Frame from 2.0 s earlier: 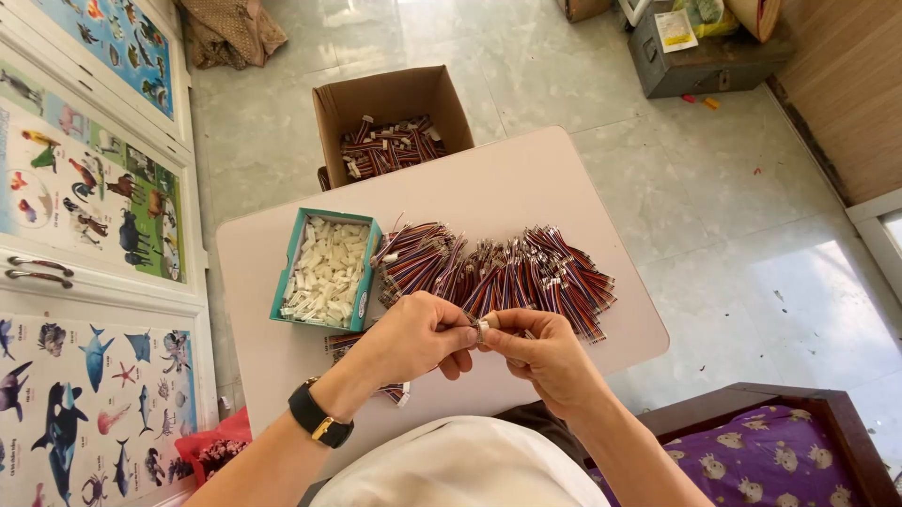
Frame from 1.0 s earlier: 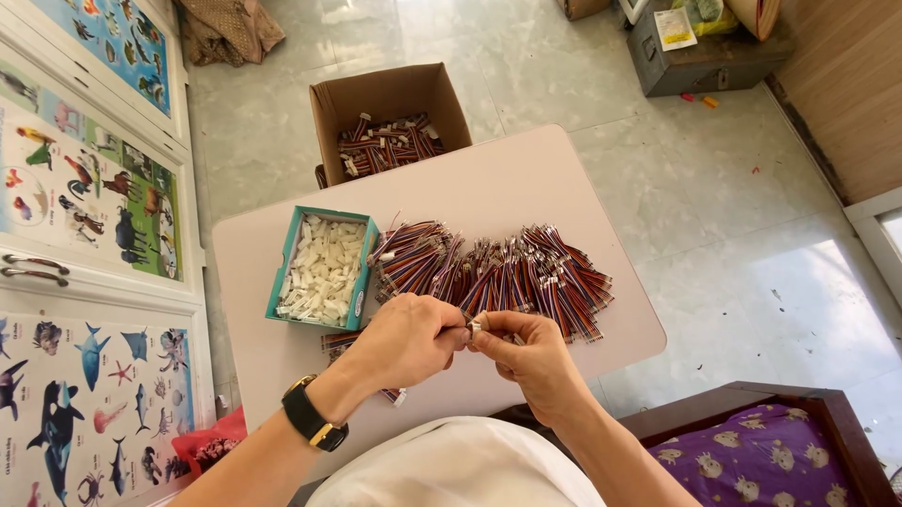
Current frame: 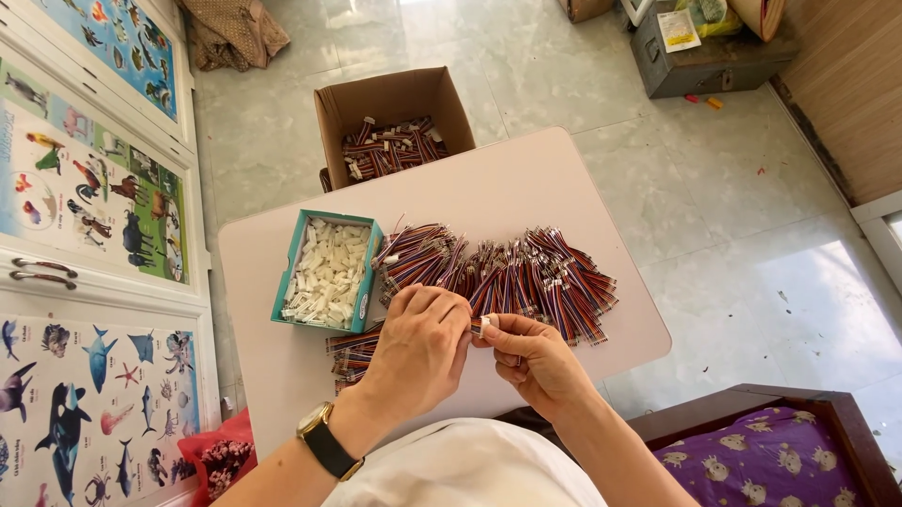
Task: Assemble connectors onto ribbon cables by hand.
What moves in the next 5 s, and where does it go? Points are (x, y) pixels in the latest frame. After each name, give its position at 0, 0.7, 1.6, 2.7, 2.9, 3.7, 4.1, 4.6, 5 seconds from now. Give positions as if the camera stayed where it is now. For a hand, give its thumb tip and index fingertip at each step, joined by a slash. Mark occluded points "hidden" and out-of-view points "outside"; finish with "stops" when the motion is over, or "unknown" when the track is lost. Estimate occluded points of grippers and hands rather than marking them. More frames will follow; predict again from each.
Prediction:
multicolored ribbon cable: (476, 328) (413, 340) hidden hidden hidden hidden hidden hidden hidden
multicolored ribbon cable: hidden hidden (476, 359) (384, 305) (294, 275) (258, 311) (261, 312) (276, 306) (309, 310)
handful of white plastic connectors: hidden hidden hidden hidden hidden hidden (323, 293) (327, 243) (371, 272)
left hand: (464, 334)/(469, 323) (416, 341)/(415, 318) (501, 337)/(512, 345) (392, 278)/(408, 284) (285, 248)/(300, 251) (251, 290)/(270, 289) (254, 290)/(276, 290) (269, 283)/(289, 281) (318, 279)/(334, 283)
right hand: (491, 330)/(486, 326) (570, 351)/(584, 347) (507, 310)/(495, 313) (494, 319)/(484, 301) (381, 290)/(374, 276) (321, 291)/(317, 280) (310, 287)/(322, 282) (321, 216)/(309, 227) (357, 244)/(344, 250)

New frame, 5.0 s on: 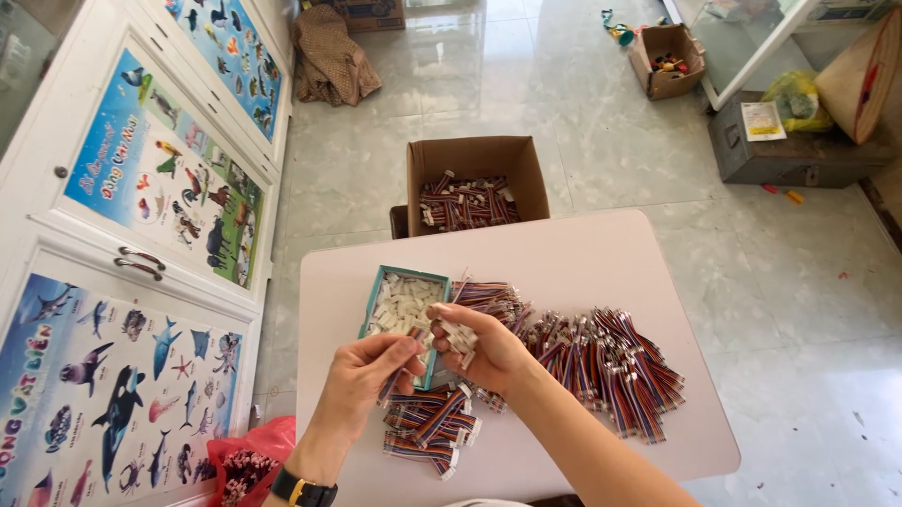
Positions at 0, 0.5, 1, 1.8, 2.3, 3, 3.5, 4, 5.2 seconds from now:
multicolored ribbon cable: (396, 373) (488, 408) (491, 416) (492, 417) (494, 416) (495, 418) (492, 419) (498, 406) hidden
handful of white plastic connectors: (455, 339) (538, 397) (557, 412) (590, 409) (596, 408) (593, 403) (592, 409) (578, 397) (619, 417)
left hand: (410, 344)/(422, 349) (507, 393)/(517, 399) (510, 405)/(519, 409) (529, 415)/(527, 426) (533, 416)/(532, 424) (536, 418)/(532, 426) (532, 417)/(533, 425) (533, 407)/(530, 430) (537, 387)/(515, 382)
right hand: (447, 310)/(431, 312) (526, 371)/(516, 367) (525, 405)/(520, 391) (555, 408)/(549, 396) (561, 405)/(553, 390) (558, 395)/(550, 386) (552, 406)/(549, 393) (540, 395)/(540, 384) (607, 376)/(588, 370)

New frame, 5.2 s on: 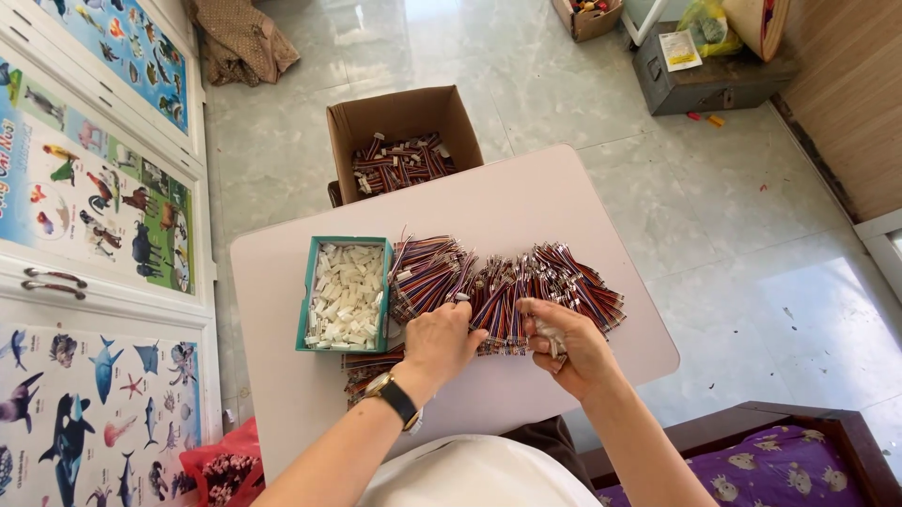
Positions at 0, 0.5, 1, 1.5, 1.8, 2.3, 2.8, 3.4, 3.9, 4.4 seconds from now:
handful of white plastic connectors: (552, 339) (548, 340) (544, 340) (539, 341) (530, 332) (534, 346) (532, 346) (544, 364) (545, 364) (538, 354)
multicolored ribbon cable: hidden (482, 319) (479, 298) (479, 351) (462, 345) (464, 359) (452, 361) (439, 363) stops
left hand: (481, 330)/(459, 328) (476, 326)/(469, 332) (493, 328)/(502, 324) (499, 335)/(508, 342) (485, 318)/(494, 322) (494, 338)/(500, 346) (492, 360)/(497, 369) (484, 352)/(484, 361) stops
right hand: (537, 304)/(521, 302) (492, 348)/(482, 345) (490, 337)/(492, 354) (510, 301)/(493, 306) (521, 283)/(492, 297) (514, 323)/(500, 314) (503, 336)/(487, 332) (514, 336)/(497, 328) stops

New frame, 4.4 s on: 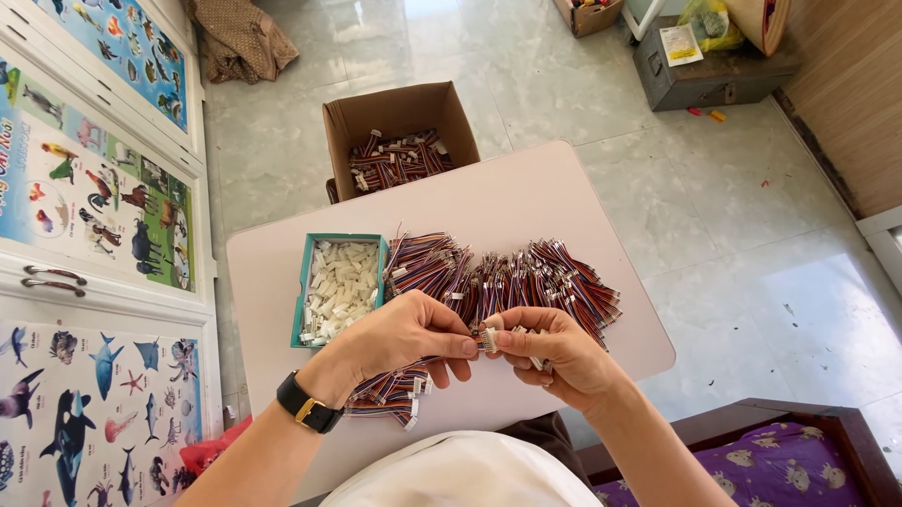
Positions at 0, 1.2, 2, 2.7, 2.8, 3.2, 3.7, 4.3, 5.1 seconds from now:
handful of white plastic connectors: (533, 352) (526, 345) (512, 335) (570, 347) (563, 358) (560, 366) (557, 375) (539, 359) (547, 355)
multicolored ribbon cable: (437, 356) (455, 349) (452, 333) (390, 359) (390, 359) (390, 359) (390, 359) hidden hidden
multicolored ribbon cable: hidden hidden hidden hidden (514, 310) (519, 308) (528, 311) (499, 332) (486, 374)
left hand: (475, 353)/(471, 358) (479, 331)/(479, 348) (465, 342)/(461, 360) (518, 343)/(493, 330) (512, 338)/(492, 331) (512, 333)/(504, 337) (520, 332)/(525, 336) (498, 300)/(517, 300) (514, 344)/(517, 358)
right hand: (501, 335)/(493, 327) (490, 333)/(487, 326) (477, 337)/(477, 325) (559, 305)/(551, 324) (547, 320)/(542, 334) (530, 337)/(518, 341) (535, 341)/(529, 346) (511, 363)/(507, 371) (514, 313)/(504, 314)

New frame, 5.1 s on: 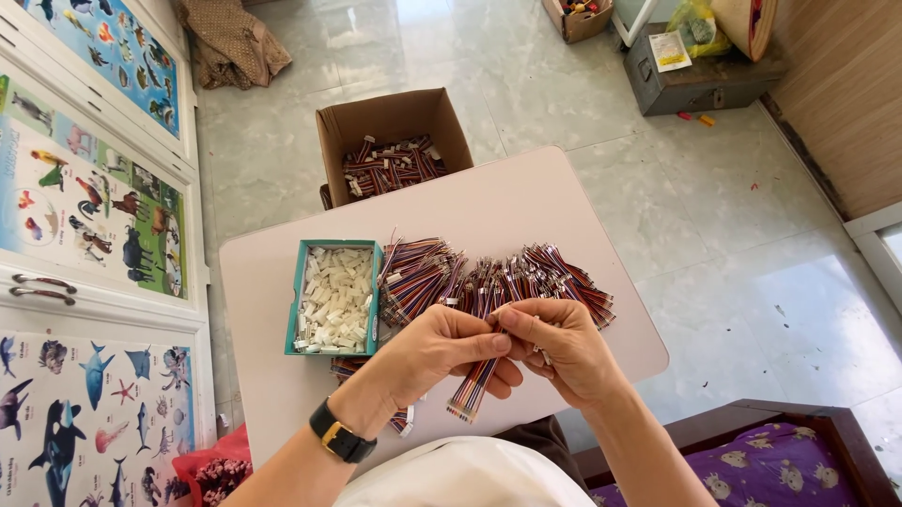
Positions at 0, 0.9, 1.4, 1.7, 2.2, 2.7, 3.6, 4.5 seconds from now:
handful of white plastic connectors: (540, 353) (531, 351) (532, 361) (533, 363) (530, 367) (538, 376) (540, 362) (532, 362)
multicolored ribbon cable: (479, 373) (452, 360) (445, 365) (446, 364) (450, 368) (453, 368) (434, 371) (439, 367)
left hand: (507, 342)/(510, 356) (482, 343)/(490, 360) (482, 341)/(490, 359) (485, 345)/(493, 358) (487, 350)/(495, 364) (493, 365)/(495, 379) (480, 360)/(473, 378) (474, 358)/(466, 374)
right hand: (507, 313)/(497, 314) (527, 329)/(508, 319) (515, 323)/(494, 324) (513, 321)/(490, 326) (508, 338)/(489, 338) (502, 360)/(494, 367) (503, 353)/(487, 340) (493, 353)/(489, 349)

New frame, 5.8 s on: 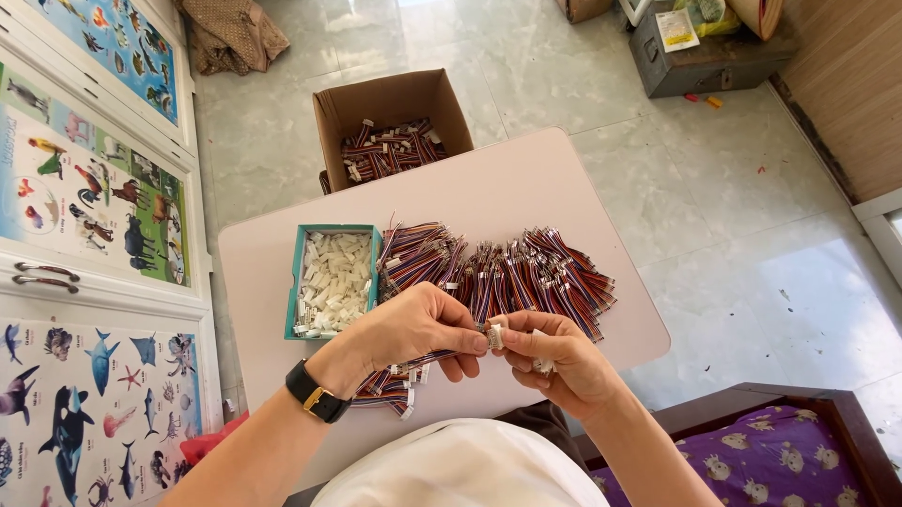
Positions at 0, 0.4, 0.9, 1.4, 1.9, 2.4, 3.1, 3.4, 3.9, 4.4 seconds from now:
handful of white plastic connectors: (541, 358) (541, 355) (534, 337) (530, 339) (521, 334) (520, 341) (512, 341) stops
multicolored ribbon cable: (438, 355) (441, 355) (456, 332) (456, 327) (458, 321) (458, 317) (453, 322) (449, 330) (452, 335) (464, 327)
left hand: (483, 347)/(474, 358) (481, 347)/(477, 358) (485, 329)/(486, 351) (479, 333)/(470, 356) (470, 325)/(465, 343) (464, 326)/(455, 334) (462, 327)/(459, 332) (461, 339)/(453, 342) (455, 333)/(456, 351) (461, 328)/(455, 331)
right hand: (509, 334)/(494, 329) (505, 340)/(497, 334) (499, 322)/(497, 319) (498, 320)/(492, 314) (488, 327)/(483, 321) (490, 321)/(485, 312) (482, 326)/(478, 317) (480, 332)/(475, 325) (478, 332)/(473, 330) (483, 326)/(476, 321)

